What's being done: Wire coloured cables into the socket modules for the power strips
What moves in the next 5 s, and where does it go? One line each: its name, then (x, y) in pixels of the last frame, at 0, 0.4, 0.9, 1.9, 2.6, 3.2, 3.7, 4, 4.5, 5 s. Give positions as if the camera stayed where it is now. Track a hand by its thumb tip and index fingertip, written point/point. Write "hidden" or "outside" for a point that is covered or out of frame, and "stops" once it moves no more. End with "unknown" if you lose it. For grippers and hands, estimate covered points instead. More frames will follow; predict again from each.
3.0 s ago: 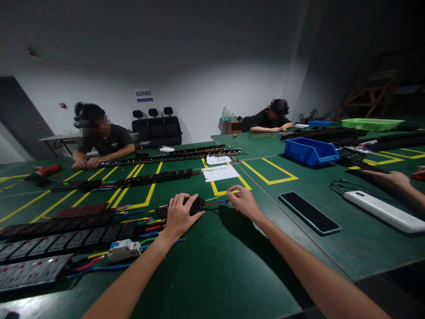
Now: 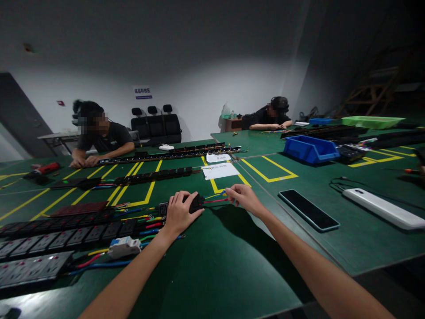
right hand: (225, 190)/(229, 196) (226, 191)/(228, 195) (225, 189)/(228, 196) (226, 192)/(228, 194) (227, 192)/(228, 193) (227, 192)/(227, 189) (228, 192)/(226, 190) (230, 194)/(225, 189) (233, 191)/(229, 189) (232, 190)/(228, 185)

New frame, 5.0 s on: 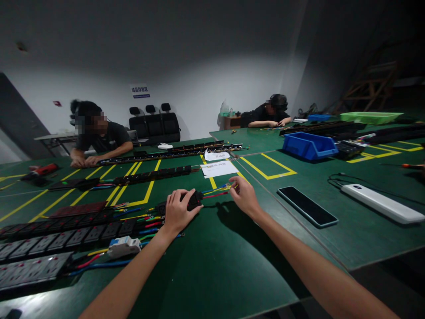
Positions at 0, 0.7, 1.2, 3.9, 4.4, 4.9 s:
black socket module with coloured wires: (180, 203) (179, 203) (180, 203) (107, 192) stops
dark red socket module with coloured wires: (79, 209) (79, 209) (79, 209) (100, 196) (120, 183) (151, 162)
left hand: (199, 205)/(194, 190) (198, 204)/(192, 190) (199, 204)/(192, 190) (85, 215)/(100, 206) unknown

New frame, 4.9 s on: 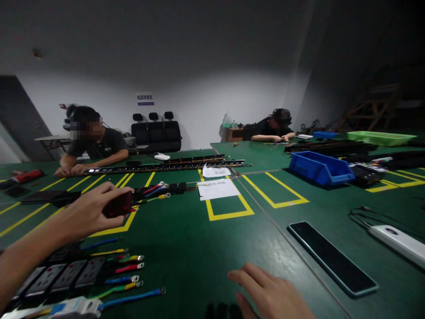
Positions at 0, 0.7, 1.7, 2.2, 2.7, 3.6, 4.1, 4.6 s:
dark red socket module with coloured wires: (112, 206) (139, 265) (135, 265) (137, 264) stops
left hand: (122, 212)/(131, 191) (177, 252)/(186, 227) (179, 248)/(181, 223) (179, 251)/(183, 226) (180, 253)/(185, 228) stops
right hand: (244, 294)/(228, 283) (219, 219)/(216, 224) (216, 236)/(215, 231) (215, 236)/(215, 232) (216, 243)/(217, 236) (216, 243)/(218, 240) stops

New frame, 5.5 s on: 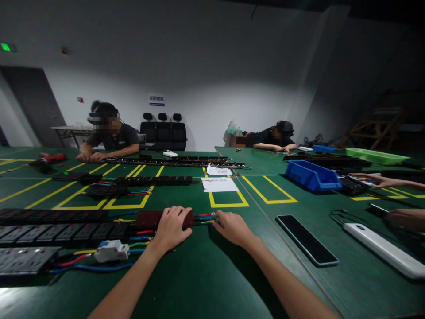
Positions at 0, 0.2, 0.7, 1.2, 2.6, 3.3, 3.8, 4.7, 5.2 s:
left hand: (188, 226)/(192, 209) (188, 226)/(192, 209) (188, 226)/(192, 209) (187, 223)/(189, 206) (193, 217)/(187, 206) stops
right hand: (216, 223)/(218, 221) (216, 223)/(217, 221) (216, 223)/(217, 221) (215, 217)/(215, 214) (215, 214)/(215, 209) (215, 217)/(217, 217) (212, 214)/(220, 224) (212, 211)/(215, 222) (212, 207)/(211, 217)

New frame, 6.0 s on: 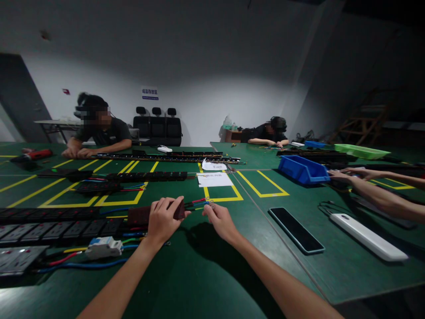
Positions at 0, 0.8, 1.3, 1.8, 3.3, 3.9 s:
right hand: (206, 206)/(203, 216) (207, 206)/(204, 217) (207, 202)/(200, 210) (204, 209)/(200, 212) (203, 210)/(201, 212) (203, 208)/(206, 206)

